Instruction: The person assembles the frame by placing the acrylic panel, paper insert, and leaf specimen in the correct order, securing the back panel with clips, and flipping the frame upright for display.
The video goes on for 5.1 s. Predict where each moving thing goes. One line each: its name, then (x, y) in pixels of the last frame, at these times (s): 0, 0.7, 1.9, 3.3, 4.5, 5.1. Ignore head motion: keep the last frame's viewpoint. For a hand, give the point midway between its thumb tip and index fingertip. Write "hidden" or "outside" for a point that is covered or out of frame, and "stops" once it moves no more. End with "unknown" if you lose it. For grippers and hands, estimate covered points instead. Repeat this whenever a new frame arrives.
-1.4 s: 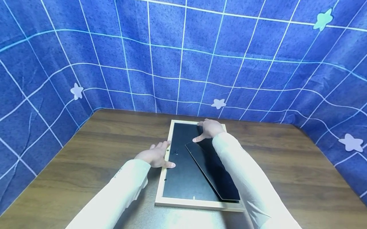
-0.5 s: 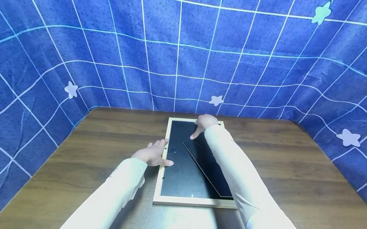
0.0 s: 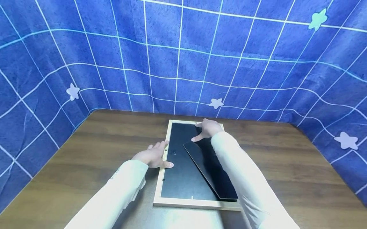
right hand: (190, 132) (190, 132) (188, 129) (222, 149) stops

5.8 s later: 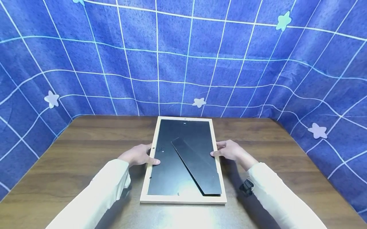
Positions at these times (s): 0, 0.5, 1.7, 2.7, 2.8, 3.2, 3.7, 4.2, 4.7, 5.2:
wooden picture frame with leaves: (184, 155) (187, 142) (192, 118) (194, 120) (194, 120) (196, 119) (197, 120) (197, 121) (201, 123) (205, 121)
left hand: (154, 153) (156, 140) (153, 123) (154, 123) (154, 123) (156, 122) (157, 125) (156, 123) (161, 126) (164, 124)
right hand: (209, 149) (213, 138) (222, 118) (222, 124) (223, 123) (223, 121) (218, 142) (210, 166) (214, 183) (212, 184)

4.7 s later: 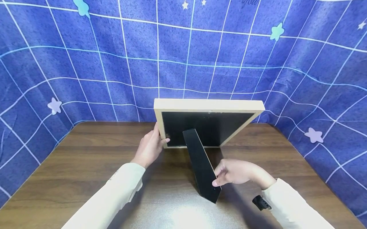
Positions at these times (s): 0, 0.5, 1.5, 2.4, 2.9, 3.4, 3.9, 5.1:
left hand: (161, 131) (165, 129) (153, 148) (152, 160) (160, 136) (163, 134) (163, 132) (169, 143)
right hand: (213, 186) (212, 187) (213, 161) (245, 124) (253, 115) (254, 109) (251, 108) (253, 102)

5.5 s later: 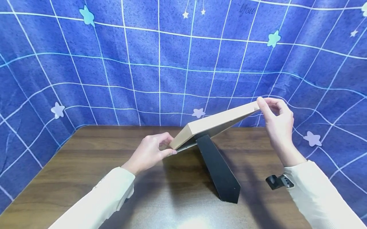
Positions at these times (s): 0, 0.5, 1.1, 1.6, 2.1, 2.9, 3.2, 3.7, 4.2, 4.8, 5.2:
wooden picture frame with leaves: (206, 129) (207, 130) (209, 133) (210, 135) (209, 135) (207, 135) (208, 134) (207, 134) (207, 134) (205, 136) (206, 139)
left hand: (172, 149) (174, 153) (178, 159) (184, 164) (188, 164) (193, 165) (195, 165) (186, 149) (181, 142) (173, 136) (167, 131)
right hand: (256, 100) (250, 104) (244, 103) (240, 104) (236, 100) (234, 103) (235, 102) (242, 114) (234, 121) (244, 117) (251, 114)

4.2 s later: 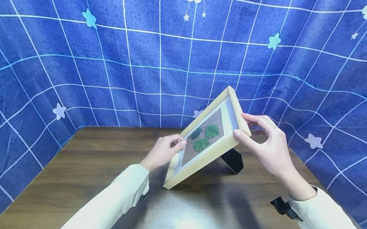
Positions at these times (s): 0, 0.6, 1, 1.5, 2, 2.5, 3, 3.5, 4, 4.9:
wooden picture frame with leaves: (207, 135) (205, 138) (206, 141) (207, 141) (206, 142) (206, 143) (205, 144) (203, 142) (202, 143) (197, 138)
left hand: (181, 144) (173, 137) (168, 132) (168, 132) (167, 135) (166, 138) (165, 145) (163, 151) (162, 152) (159, 156)
right hand: (234, 123) (245, 119) (251, 116) (251, 111) (255, 109) (253, 116) (253, 116) (243, 120) (236, 142) (227, 135)

